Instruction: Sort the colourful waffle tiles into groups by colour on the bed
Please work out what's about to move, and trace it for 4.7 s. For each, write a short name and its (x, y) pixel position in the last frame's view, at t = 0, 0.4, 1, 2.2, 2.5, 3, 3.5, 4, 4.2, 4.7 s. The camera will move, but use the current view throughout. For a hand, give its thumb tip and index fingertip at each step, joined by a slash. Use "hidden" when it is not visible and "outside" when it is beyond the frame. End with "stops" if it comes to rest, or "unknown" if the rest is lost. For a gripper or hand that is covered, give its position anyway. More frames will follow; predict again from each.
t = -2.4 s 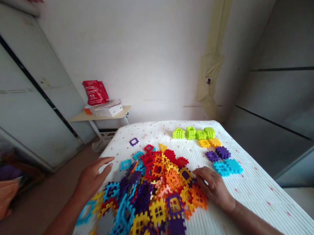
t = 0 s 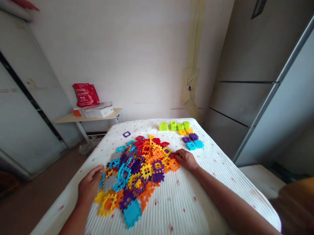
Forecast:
yellow four-pane window tile: (146, 171) (146, 171) (146, 171) (146, 171) (146, 171) (146, 171) (146, 171) (148, 171) (147, 167) (156, 153)
left hand: (102, 169)/(103, 167) (101, 170)/(103, 168) (100, 170)/(103, 168) (110, 170)/(111, 166) (144, 173)/(145, 166) (143, 172)/(146, 167) (147, 173)/(147, 166) (143, 170)/(145, 170) (144, 168)/(143, 171) (154, 150)/(151, 148)
right hand: (177, 156)/(175, 156) (177, 156)/(175, 156) (176, 156)/(175, 156) (176, 156)/(174, 157) (177, 156)/(175, 157) (177, 156)/(174, 156) (176, 156)/(174, 156) (177, 156)/(174, 156) (177, 156)/(174, 157) (159, 163)/(160, 152)

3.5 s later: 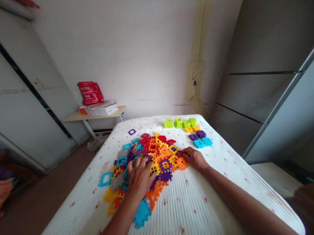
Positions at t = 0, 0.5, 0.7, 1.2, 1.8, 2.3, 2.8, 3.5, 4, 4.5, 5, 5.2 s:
yellow four-pane window tile: (155, 169) (156, 170) (155, 167) (163, 152) (164, 155) (189, 128) stops
yellow square frame tile: (174, 149) (174, 149) (174, 149) (174, 149) (174, 149) (174, 149) (174, 149) (174, 149) (174, 149) (174, 149) (178, 132) (178, 132)
left hand: (154, 172)/(154, 164) (151, 168)/(152, 169) (151, 167)/(150, 170) (161, 149)/(158, 147) (162, 150)/(159, 149) (120, 153)/(119, 151) (125, 154)/(124, 152) (125, 155)/(125, 153) (130, 156)/(131, 154) stops
right hand: (184, 154)/(182, 155) (184, 154)/(182, 155) (184, 155)/(182, 155) (167, 162)/(168, 150) (163, 163)/(165, 150) (187, 130)/(191, 129) (186, 130)/(189, 130) (165, 138)/(163, 140) (172, 145)/(169, 146) (174, 154)/(176, 147) (176, 134)/(180, 133) (177, 134)/(179, 133)

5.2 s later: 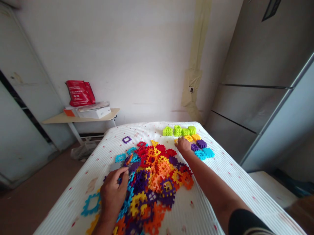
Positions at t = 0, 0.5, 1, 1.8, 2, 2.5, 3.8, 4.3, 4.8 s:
yellow triangle tile: (156, 151) (156, 151) (156, 151) (156, 151) (156, 151) (156, 151) (156, 150) (166, 136) (170, 141)
right hand: (177, 143)/(179, 142) (179, 142)/(178, 143) (179, 140)/(178, 141) (178, 136)/(176, 137) (179, 135)/(177, 135) (177, 145)/(176, 145) (154, 152)/(157, 147) (167, 138)/(167, 135) (175, 142)/(173, 142)

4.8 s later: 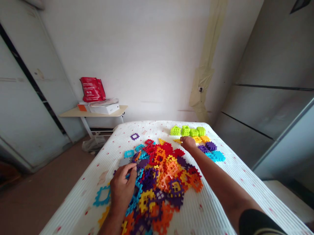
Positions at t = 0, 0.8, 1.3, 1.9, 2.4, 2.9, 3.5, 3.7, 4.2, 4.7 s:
yellow triangle tile: (161, 142) (161, 142) (161, 142) (161, 139) (172, 136) (174, 138) stops
right hand: (183, 142)/(181, 141) (177, 137)/(177, 139) (178, 139)/(177, 140) (159, 143)/(162, 139) (176, 138)/(174, 136) (179, 139)/(177, 139) (178, 138)/(177, 139) (179, 138)/(177, 138) (187, 146)/(185, 146) (198, 167)/(195, 168)

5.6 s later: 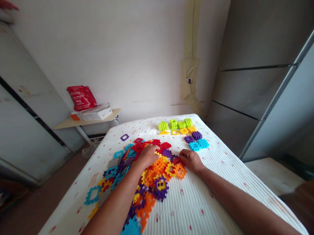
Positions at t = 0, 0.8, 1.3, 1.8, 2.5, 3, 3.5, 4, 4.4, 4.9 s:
yellow square frame tile: (157, 154) (148, 160) (145, 160) (146, 159) (153, 156) (174, 130) stops
left hand: (156, 155)/(160, 150) (144, 160)/(146, 158) (141, 163)/(141, 156) (142, 162)/(139, 163) (145, 163)/(143, 164) stops
right hand: (181, 156)/(180, 158) (181, 156)/(180, 158) (181, 157)/(180, 158) (162, 165)/(163, 159) (158, 161)/(155, 149) (177, 135)/(176, 130) (177, 133)/(175, 131) (178, 132)/(177, 133) (177, 132)/(176, 133) (175, 132)/(175, 134)

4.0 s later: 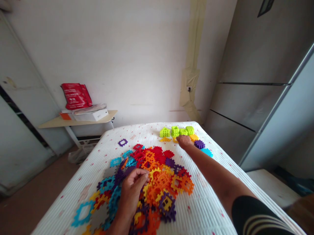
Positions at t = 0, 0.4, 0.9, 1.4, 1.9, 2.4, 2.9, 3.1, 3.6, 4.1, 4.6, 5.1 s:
yellow tile with arched opening: (156, 174) (156, 174) (156, 174) (156, 174) (156, 174) (156, 174) (149, 169) (147, 169) (146, 169) (148, 169) (184, 138) (182, 137)
left hand: (148, 173)/(147, 175) (148, 173)/(147, 175) (148, 173)/(147, 175) (150, 176)/(155, 167) (150, 179)/(155, 169) (151, 177)/(152, 176) (144, 173)/(143, 165) (143, 172)/(142, 162) (144, 171)/(139, 168) (147, 172)/(142, 169) (146, 171)/(142, 165) (145, 171)/(141, 165)
right hand: (181, 140)/(179, 141) (180, 140)/(178, 141) (178, 140)/(177, 141) (181, 163)/(178, 162) (179, 164)/(179, 168) (179, 165)/(179, 167) (179, 165)/(179, 168) (179, 164)/(178, 166) (151, 182)/(151, 168) (150, 178)/(151, 166) (178, 143)/(181, 140) (176, 141)/(178, 140)

